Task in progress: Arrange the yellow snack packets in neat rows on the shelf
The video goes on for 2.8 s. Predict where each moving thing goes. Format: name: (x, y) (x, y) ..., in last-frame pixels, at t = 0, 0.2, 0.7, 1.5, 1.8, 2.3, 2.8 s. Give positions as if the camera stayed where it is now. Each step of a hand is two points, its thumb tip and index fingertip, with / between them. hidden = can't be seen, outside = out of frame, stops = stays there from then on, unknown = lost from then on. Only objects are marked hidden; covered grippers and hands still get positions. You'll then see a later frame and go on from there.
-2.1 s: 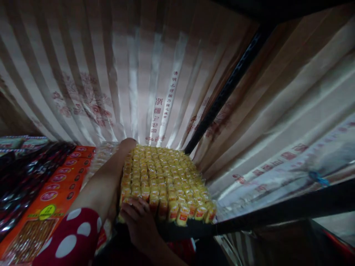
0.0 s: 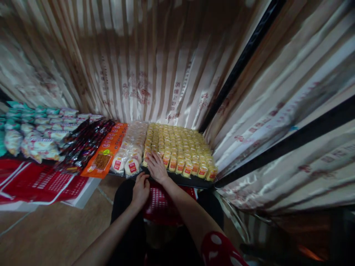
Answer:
left hand: (145, 180)/(149, 177) (147, 180)/(149, 172) (149, 177)/(149, 166) (150, 173)/(152, 166) (150, 174)/(152, 165) (138, 180)/(142, 172) (118, 163)/(116, 156)
right hand: (148, 166)/(144, 159) (154, 170)/(149, 163) (157, 176)/(152, 167) (159, 173)/(153, 165) (154, 172)/(150, 165) (148, 172)/(142, 166) (129, 169)/(127, 158)

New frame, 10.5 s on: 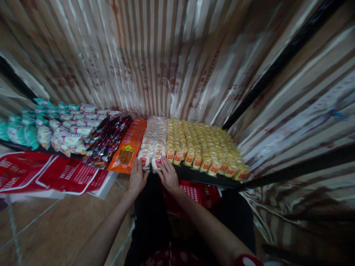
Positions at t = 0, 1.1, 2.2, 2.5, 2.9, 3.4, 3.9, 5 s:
round white cake in clear wrapper: (144, 160) (146, 153) stops
round white cake in clear wrapper: (158, 162) (157, 155) stops
left hand: (148, 171)/(141, 159) (149, 157)/(143, 149) (156, 162)/(153, 156) (161, 165)/(160, 159) (166, 163)/(168, 160) (158, 158)/(153, 155) (159, 156)/(154, 152) (172, 164)/(171, 156)
right hand: (159, 171)/(157, 163) (159, 160)/(157, 156) (173, 164)/(171, 161) (180, 166)/(177, 161) (182, 166)/(177, 158) (189, 183)/(183, 177) (188, 174)/(182, 169) (182, 163)/(178, 156)

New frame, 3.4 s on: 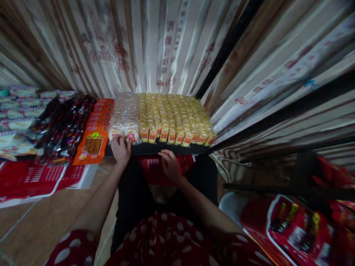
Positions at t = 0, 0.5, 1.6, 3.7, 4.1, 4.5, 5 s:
yellow snack packet with red label: hidden hidden hidden hidden hidden (164, 159) (161, 151)
left hand: (131, 140)/(126, 137) (132, 138)/(127, 134) (148, 143)/(146, 135) unknown
right hand: (165, 158)/(158, 153) (163, 149)/(157, 145) (157, 140)/(153, 133) unknown

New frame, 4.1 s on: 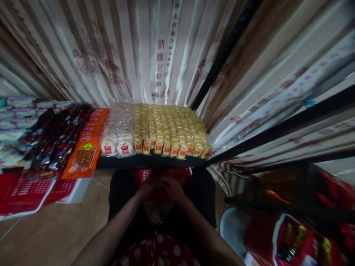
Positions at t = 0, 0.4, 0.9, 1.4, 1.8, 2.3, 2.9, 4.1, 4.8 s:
yellow snack packet with red label: hidden (157, 178) (152, 170) (153, 169) (160, 155) (151, 149) (144, 145) (148, 147) (159, 147)
left hand: (158, 182)/(160, 183) (153, 176)/(155, 169) (150, 172)/(148, 166) (146, 173)/(149, 166) (145, 161)/(148, 153) (148, 149)/(149, 142) (145, 149)/(147, 144) (149, 153)/(151, 146) (152, 154)/(154, 146)
right hand: (164, 184)/(159, 184) (162, 175)/(163, 165) (159, 165)/(159, 158) (158, 162)/(158, 155) (162, 153)/(161, 144) (157, 150)/(154, 143) (156, 145)/(152, 139) (159, 151)/(155, 146) (161, 149)/(159, 142)

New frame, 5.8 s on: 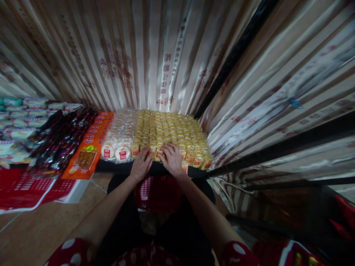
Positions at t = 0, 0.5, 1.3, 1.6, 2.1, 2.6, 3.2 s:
left hand: (151, 160)/(154, 153) (152, 159)/(154, 153) (154, 165)/(159, 160) (155, 165)/(159, 159) (156, 168)/(161, 161) (164, 171)/(170, 164) (162, 193)/(165, 193)
right hand: (160, 154)/(160, 149) (161, 152)/(160, 149) (160, 152)/(159, 149) (168, 164)/(164, 160) (170, 168)/(165, 162) (178, 168)/(172, 166) unknown

